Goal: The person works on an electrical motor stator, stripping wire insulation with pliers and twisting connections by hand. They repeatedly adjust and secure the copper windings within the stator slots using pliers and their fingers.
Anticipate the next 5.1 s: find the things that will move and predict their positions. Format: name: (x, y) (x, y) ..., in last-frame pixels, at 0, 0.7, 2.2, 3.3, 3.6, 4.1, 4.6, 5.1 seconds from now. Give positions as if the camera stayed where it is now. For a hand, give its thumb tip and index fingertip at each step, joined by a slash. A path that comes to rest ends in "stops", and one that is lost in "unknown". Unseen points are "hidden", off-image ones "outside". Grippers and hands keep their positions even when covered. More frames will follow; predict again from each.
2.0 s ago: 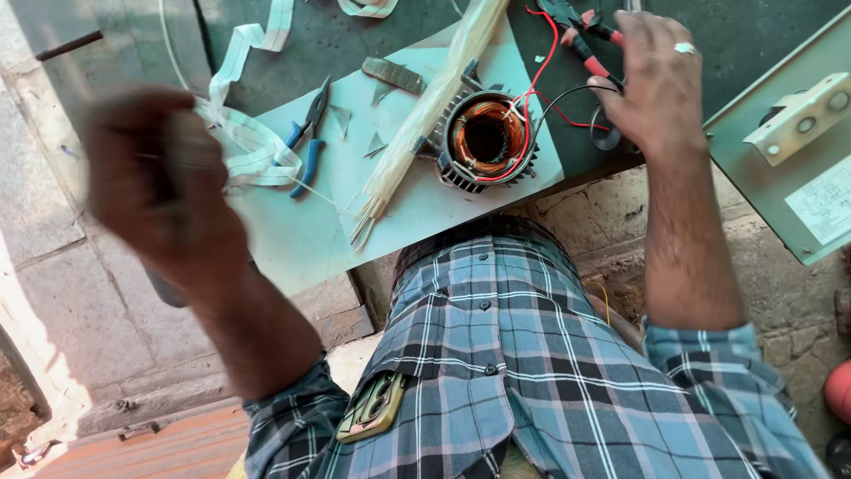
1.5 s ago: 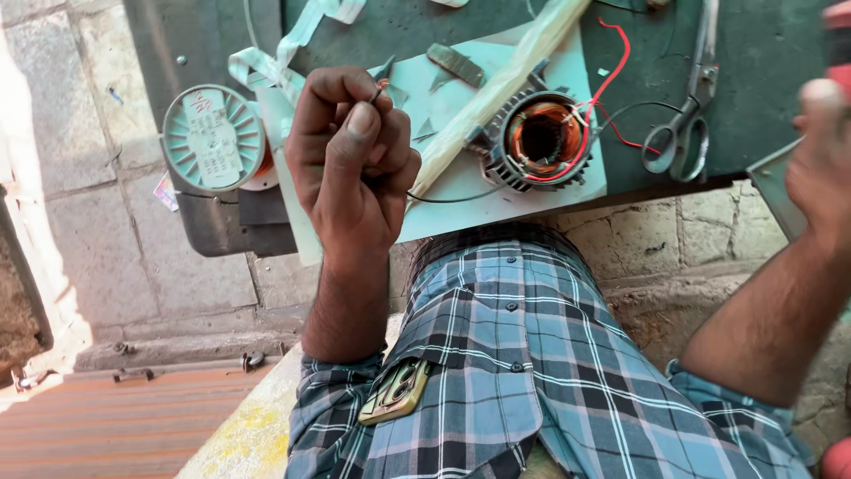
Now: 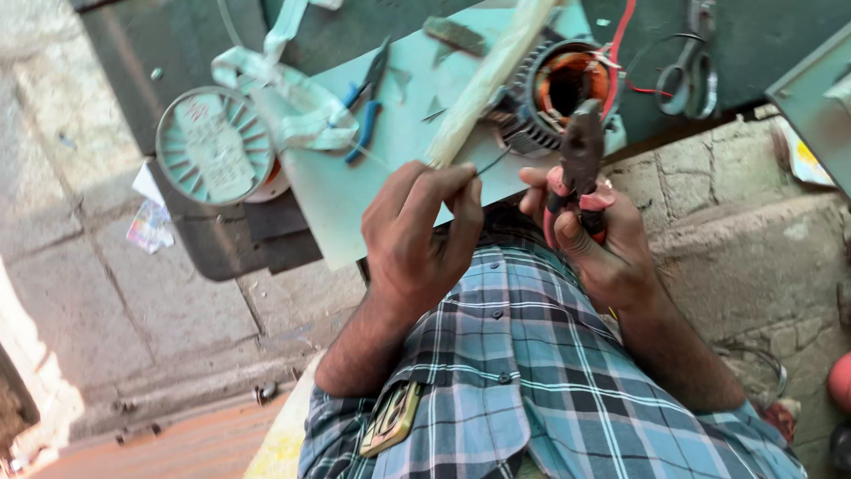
red and black handled pliers: (580, 173) (560, 178) (515, 189) (521, 197) (526, 186) stops
short black wire piece: (489, 165) (484, 164) (497, 199) (507, 204) (512, 194) (498, 262) (505, 198) (511, 192)
left hand: (477, 185)/(470, 177) (477, 179)/(472, 172) (492, 202)/(487, 193) (500, 208)/(498, 197) (503, 199)/(505, 186) (492, 193)/(503, 201) (502, 202)/(498, 194) (505, 201)/(500, 187)
right hand: (562, 222)/(544, 182) (569, 232)/(545, 182) (510, 220)/(511, 181) (527, 218)/(521, 196) (516, 215)/(516, 160) (514, 215)/(517, 158) (509, 226)/(512, 207) (543, 214)/(529, 185)

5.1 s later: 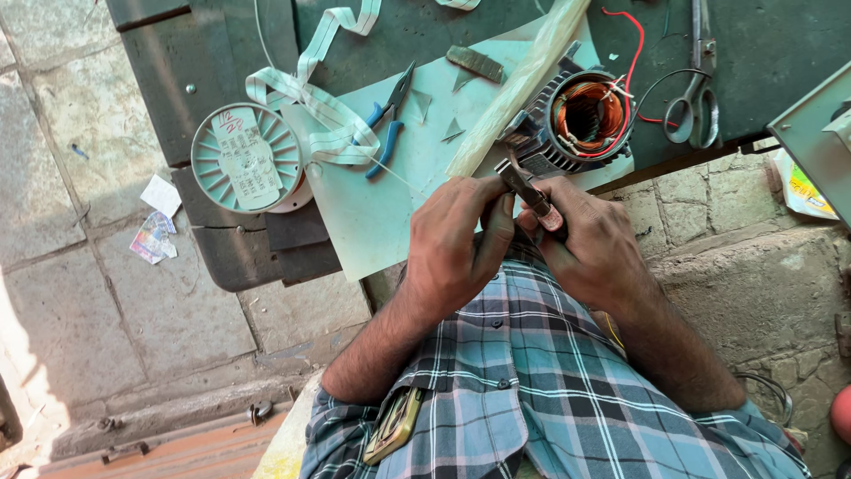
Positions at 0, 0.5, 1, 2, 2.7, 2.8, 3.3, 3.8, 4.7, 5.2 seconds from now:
red and black handled pliers: (529, 196) (547, 208) (561, 234) (668, 197) (661, 129) (661, 126) (671, 114) (671, 112) (658, 126) (666, 128)
short black wire piece: (513, 194) hidden hidden (580, 175) (648, 181) (658, 183) (654, 181) (652, 180) (646, 186) (671, 103)
left hand: (507, 203)/(503, 189) (549, 225)/(514, 217) (556, 250)/(508, 248) (571, 182)/(579, 183) (653, 105)/(656, 104) (664, 108)/(664, 105) (669, 106)/(669, 103) (674, 97)/(672, 98) (659, 110)/(660, 107) (666, 108)/(660, 114)
right hand: (542, 220)/(529, 193) (547, 240)/(544, 220) (558, 269)/(552, 258) (651, 206)/(632, 191) (650, 162)/(647, 119) (647, 158)/(647, 124) (655, 149)/(669, 84) (660, 143)/(672, 85) (645, 151)/(661, 93) (642, 160)/(646, 109)

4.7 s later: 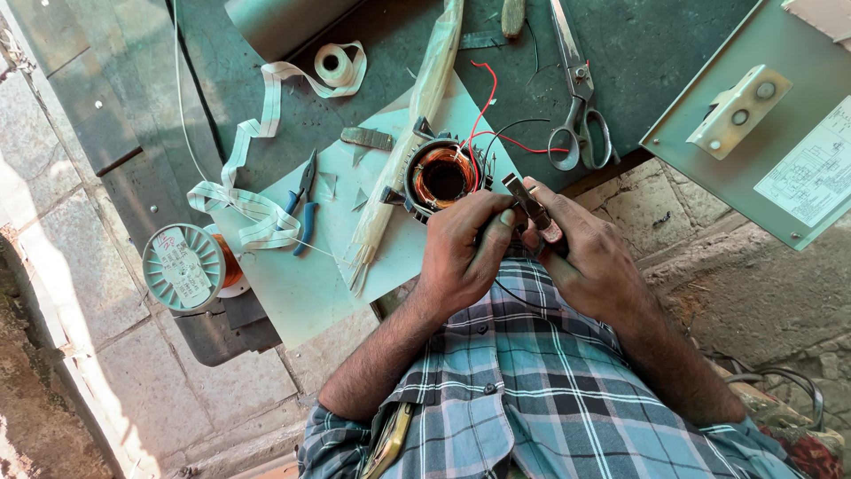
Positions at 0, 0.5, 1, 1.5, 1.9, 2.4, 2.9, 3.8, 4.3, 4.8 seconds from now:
red and black handled pliers: (533, 210) (544, 209) (540, 208) (546, 209) (548, 215) (542, 217) (538, 218) (560, 269) (577, 251) (618, 211)
short black wire piece: (509, 290) (522, 202) (474, 310) (525, 205) (528, 209) (521, 211) hidden hidden hidden (525, 232)
left hand: (508, 215)/(513, 207) (515, 211)/(519, 210) (512, 204)/(529, 226) (521, 215)/(518, 213) (523, 219)/(524, 214) (515, 215)/(533, 231) (521, 231)/(515, 223) (530, 274)/(505, 279) (541, 304)/(518, 303) (548, 231)/(508, 246)
right hand: (526, 237)/(529, 178) (529, 243)/(520, 194) (537, 241)/(540, 170) (538, 251)/(528, 224) (534, 249)/(534, 190) (552, 248)/(536, 179) (538, 246)/(529, 188) (557, 310)/(553, 294) (582, 275)/(558, 264) (606, 235)/(588, 202)

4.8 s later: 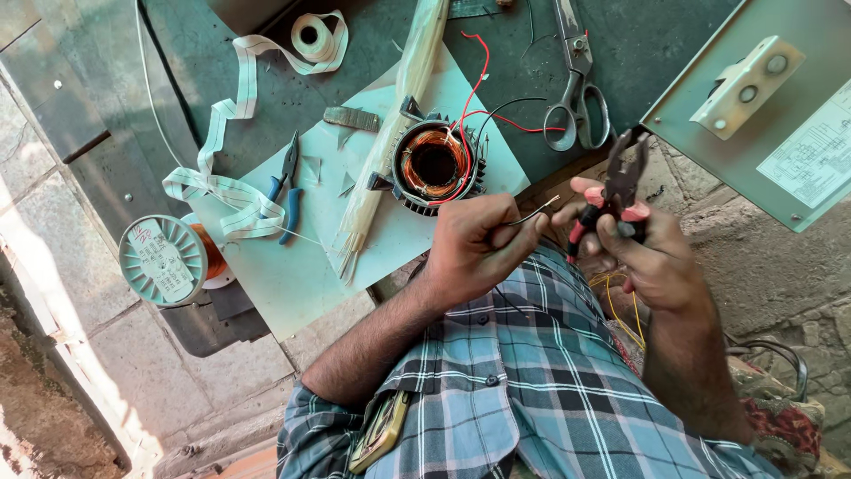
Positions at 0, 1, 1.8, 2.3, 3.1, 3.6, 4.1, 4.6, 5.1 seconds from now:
red and black handled pliers: (614, 197) (562, 200) (555, 199) (549, 202) (628, 138) outside (536, 13) stops
short black wire piece: (516, 224) (539, 197) (512, 303) (506, 290) (495, 270) (417, 292) (380, 249) (377, 225) (365, 215)
left hand: (541, 222)/(499, 238) (534, 213)/(530, 197) (525, 199)/(534, 223) (553, 217)/(546, 221) (481, 184)/(484, 208) (380, 251)/(394, 258) (388, 255)/(399, 256) (395, 210)/(385, 199) (385, 209)/(373, 205)
right hand: (602, 222)/(583, 187) (557, 231)/(557, 159) (564, 237)/(553, 155) (557, 227)/(541, 175) (616, 158)/(605, 132) (584, 2)/outside (540, 171)/(531, 158) (525, 126)/(521, 120) (495, 106)/(472, 103)

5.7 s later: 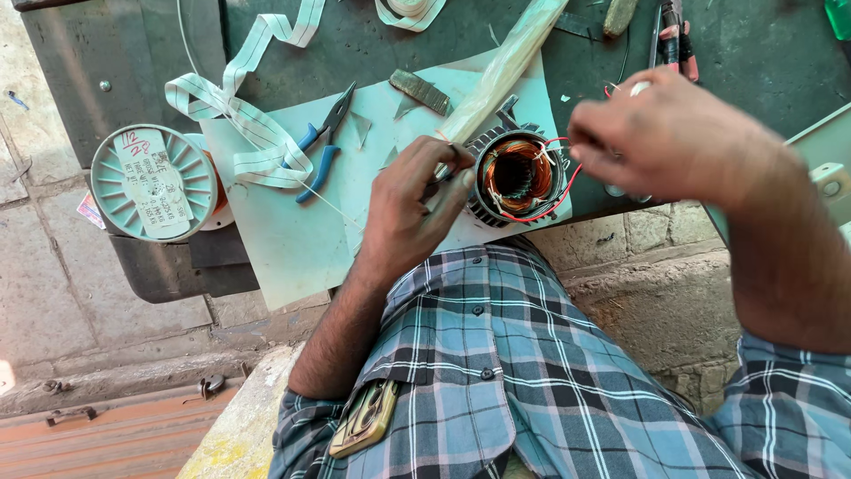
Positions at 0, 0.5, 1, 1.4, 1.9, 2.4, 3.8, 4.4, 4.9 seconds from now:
left hand: (472, 178)/(466, 162) (539, 179)/(542, 148) (544, 169)/(549, 149) (548, 177)/(558, 145) (557, 174)/(564, 154) (553, 162)/(560, 143) (550, 155)/(546, 142) (554, 161)/(551, 146) (553, 164)/(557, 149)
right hand: (584, 156)/(599, 146) (587, 182)/(581, 169) (571, 195)/(564, 183) (588, 194)/(587, 176) (580, 171)/(578, 160) (585, 148)/(586, 138) (561, 200)/(567, 196) (566, 183)/(568, 157) (574, 177)/(568, 164)

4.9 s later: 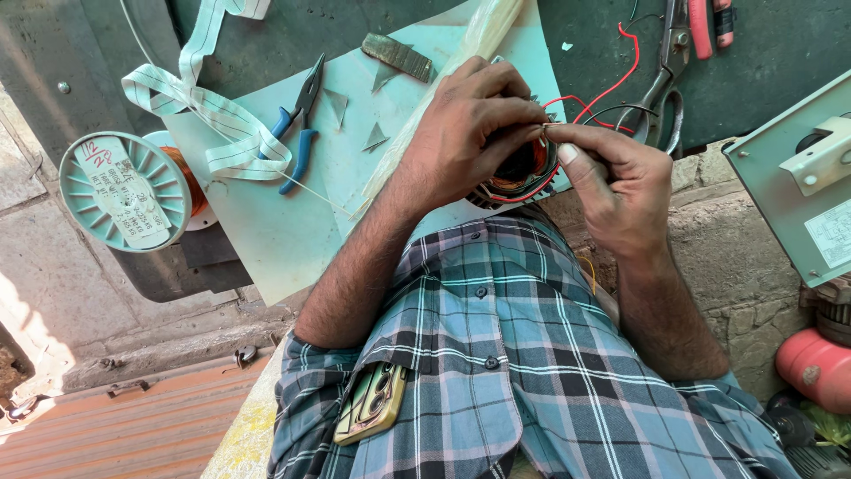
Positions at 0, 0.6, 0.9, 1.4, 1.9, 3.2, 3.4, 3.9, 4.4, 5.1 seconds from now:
right hand: (564, 146)/(557, 130) (579, 152)/(558, 135) (576, 164)/(568, 147) (565, 110)/(573, 98) (552, 147)/(562, 137) (570, 156)/(573, 146) (579, 112)/(589, 99) (553, 147)/(565, 142) (570, 158)/(557, 131) (567, 102)/(575, 88)

